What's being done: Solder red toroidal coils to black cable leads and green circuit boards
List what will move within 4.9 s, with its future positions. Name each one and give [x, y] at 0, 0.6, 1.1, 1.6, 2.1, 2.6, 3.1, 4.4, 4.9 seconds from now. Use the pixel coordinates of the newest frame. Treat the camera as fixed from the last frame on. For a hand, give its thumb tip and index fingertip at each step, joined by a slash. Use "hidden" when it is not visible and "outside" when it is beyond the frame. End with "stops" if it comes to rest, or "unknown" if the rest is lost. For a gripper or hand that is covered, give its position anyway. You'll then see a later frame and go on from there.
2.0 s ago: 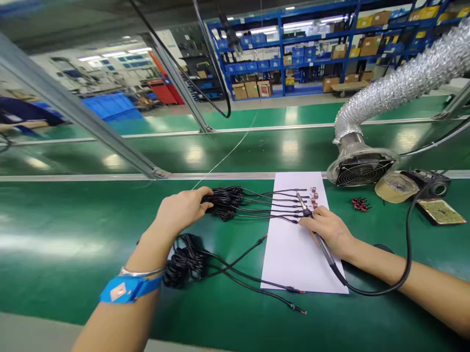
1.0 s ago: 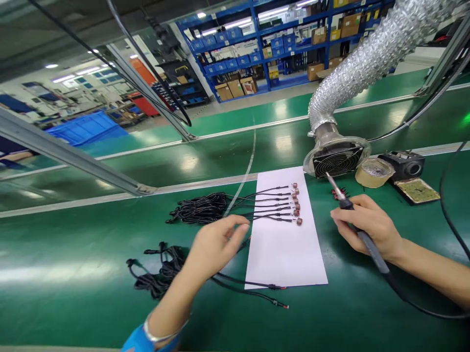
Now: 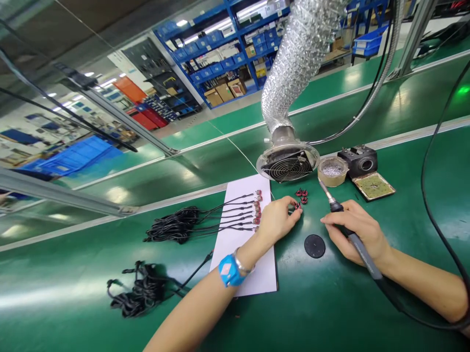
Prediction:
soldering iron: [351, 236] [335, 255] [336, 252] [335, 249] [340, 241] [331, 251] [336, 253] [338, 245] [332, 246]
red toroidal coil: [296, 206] [313, 248] stops
thin silver solder wire: [241, 152] [232, 158] [222, 166] [223, 167] [218, 168] [230, 163] [219, 168] [236, 165] [238, 165]
left hand: [300, 211]/[297, 208] [309, 256]/[309, 246] [308, 261]/[313, 245] [302, 263]/[312, 244] [308, 240]/[301, 258] [304, 243]/[306, 253] [315, 253]/[312, 273] [299, 262]/[313, 247] [296, 255]/[301, 252]
right hand: [331, 225]/[322, 223] [327, 251]/[314, 243] [319, 248]/[313, 245] [316, 248]/[312, 242] [322, 241]/[317, 236] [319, 244]/[304, 243] [322, 246]/[310, 243] [327, 241]/[311, 232] [322, 243]/[308, 236]

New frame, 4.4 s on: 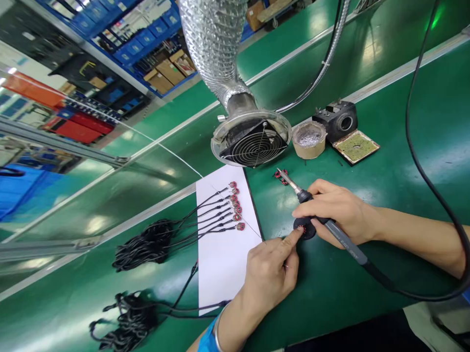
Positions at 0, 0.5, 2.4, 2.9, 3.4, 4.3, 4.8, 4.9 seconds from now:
soldering iron: [328, 224] [323, 225] hidden hidden [331, 225] [335, 237] [328, 227] [328, 229]
bundled black cable: hidden hidden [135, 323] [142, 323] [178, 337] [170, 344] [163, 349] [164, 348]
thin silver solder wire: [180, 159] [182, 158] [78, 266] [88, 262] [130, 192] [156, 135] [144, 166] [149, 149]
left hand: [291, 249]/[303, 229] [286, 244]/[292, 237] [135, 313]/[150, 302] [145, 313]/[148, 313] [177, 328]/[185, 325] [287, 245]/[287, 245] [292, 233]/[296, 249] [294, 235]/[298, 242]

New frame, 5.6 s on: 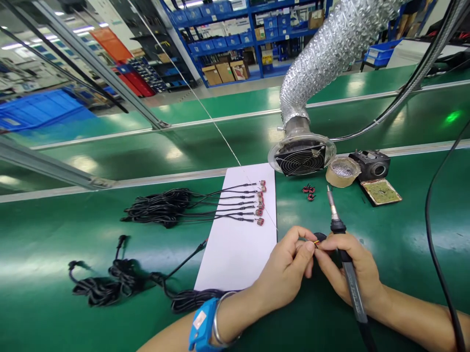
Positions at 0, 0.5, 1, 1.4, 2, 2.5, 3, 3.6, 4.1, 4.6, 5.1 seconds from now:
soldering iron: [347, 262] [352, 258] [350, 263] [350, 263] [345, 258] [360, 257] [384, 255] [384, 255] [382, 257] [385, 268] [387, 266]
red toroidal coil: hidden hidden hidden hidden [318, 256] [319, 246] stops
thin silver solder wire: [224, 140] [233, 136] [231, 140] [231, 140] [213, 149] [217, 151] [221, 153] stops
left hand: [313, 240]/[316, 244] [322, 253]/[313, 263] [315, 244]/[309, 256] [318, 249]/[313, 260] [316, 253]/[312, 265] [306, 246]/[305, 252] stops
right hand: [323, 251]/[325, 252] [325, 250]/[323, 246] [320, 253]/[321, 246] [326, 250]/[323, 247] [328, 254]/[318, 251] [338, 245]/[325, 235] [361, 255]/[349, 249] [361, 254]/[347, 248] [360, 259]/[347, 250] [362, 267]/[343, 256] [366, 264]/[347, 253]

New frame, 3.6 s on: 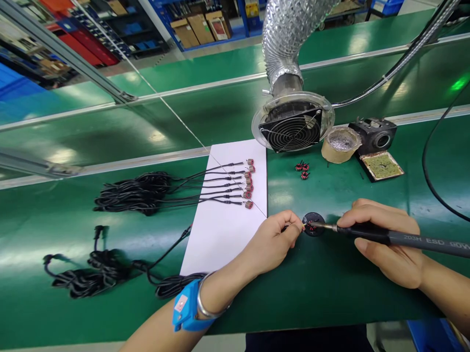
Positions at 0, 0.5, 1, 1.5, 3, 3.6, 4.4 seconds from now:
soldering iron: [386, 237] [383, 238] [386, 251] [390, 250] [337, 246] [333, 256] [399, 283]
thin silver solder wire: [184, 123] [186, 124] [185, 123] [186, 124] [187, 125] [183, 125] [197, 129]
left hand: [300, 225]/[300, 234] [300, 224]/[299, 234] [302, 224]/[300, 235] [302, 224]/[300, 235] [309, 230]/[304, 247] [310, 227]/[304, 247] [305, 229]/[304, 241]
right hand: [358, 235]/[343, 230] [357, 240]/[343, 232] [359, 249]/[339, 239] [364, 247]/[343, 237] [320, 238]/[300, 226] [319, 239]/[303, 230] [367, 270]/[353, 256]

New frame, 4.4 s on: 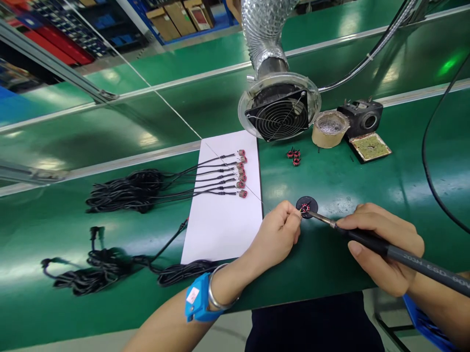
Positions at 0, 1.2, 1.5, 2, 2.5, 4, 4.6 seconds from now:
soldering iron: [382, 246] [383, 249] [387, 248] [334, 208] [327, 224] [385, 222] [380, 218]
bundled black cable: [184, 272] [187, 270] [186, 270] [184, 270] [185, 266] [190, 266] [194, 265]
thin silver solder wire: [180, 116] [184, 120] [183, 120] [175, 113] [190, 111] [176, 121] [181, 125]
left hand: [298, 212]/[297, 223] [299, 211]/[297, 222] [299, 211]/[297, 222] [296, 206]/[296, 221] [300, 208]/[296, 225] [305, 205]/[300, 213] [306, 202]/[301, 214]
right hand: [355, 240]/[340, 228] [357, 243]/[341, 229] [360, 242]/[345, 225] [314, 202]/[304, 203] [313, 214]/[300, 209] [357, 218]/[344, 202] [355, 215]/[342, 207]

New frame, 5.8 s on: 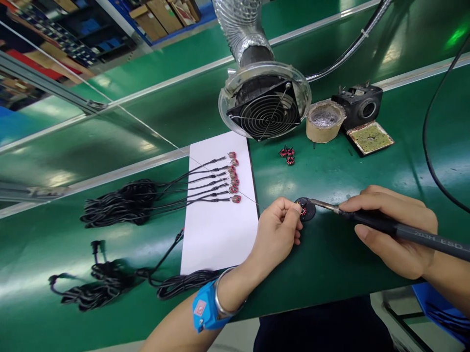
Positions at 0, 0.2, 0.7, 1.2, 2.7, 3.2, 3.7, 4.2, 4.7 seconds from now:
soldering iron: [388, 226] [389, 224] [390, 220] [365, 171] [344, 208] [340, 217] [340, 212] stops
red toroidal coil: [303, 210] [303, 210] [303, 210] [302, 212] [329, 212] [327, 214] [325, 217] [324, 219] [325, 220]
bundled black cable: [184, 284] [182, 285] [180, 286] [182, 288] [170, 295] stops
thin silver solder wire: [154, 131] [150, 130] [146, 126] [136, 140] [150, 101] [149, 101] [149, 103] [147, 105] [139, 108]
left hand: [300, 207]/[298, 219] [297, 205]/[299, 216] [296, 203]/[298, 215] [302, 231]/[294, 217] [304, 229]/[312, 223] [304, 231]/[311, 229] [303, 230]/[309, 227] stops
right hand: [358, 220]/[345, 214] [358, 217]/[346, 209] [359, 215]/[346, 207] [343, 165]/[332, 152] [323, 216]/[314, 208] [317, 222]/[307, 213] [324, 221]/[309, 210] [319, 226]/[302, 206] [321, 230]/[303, 210]

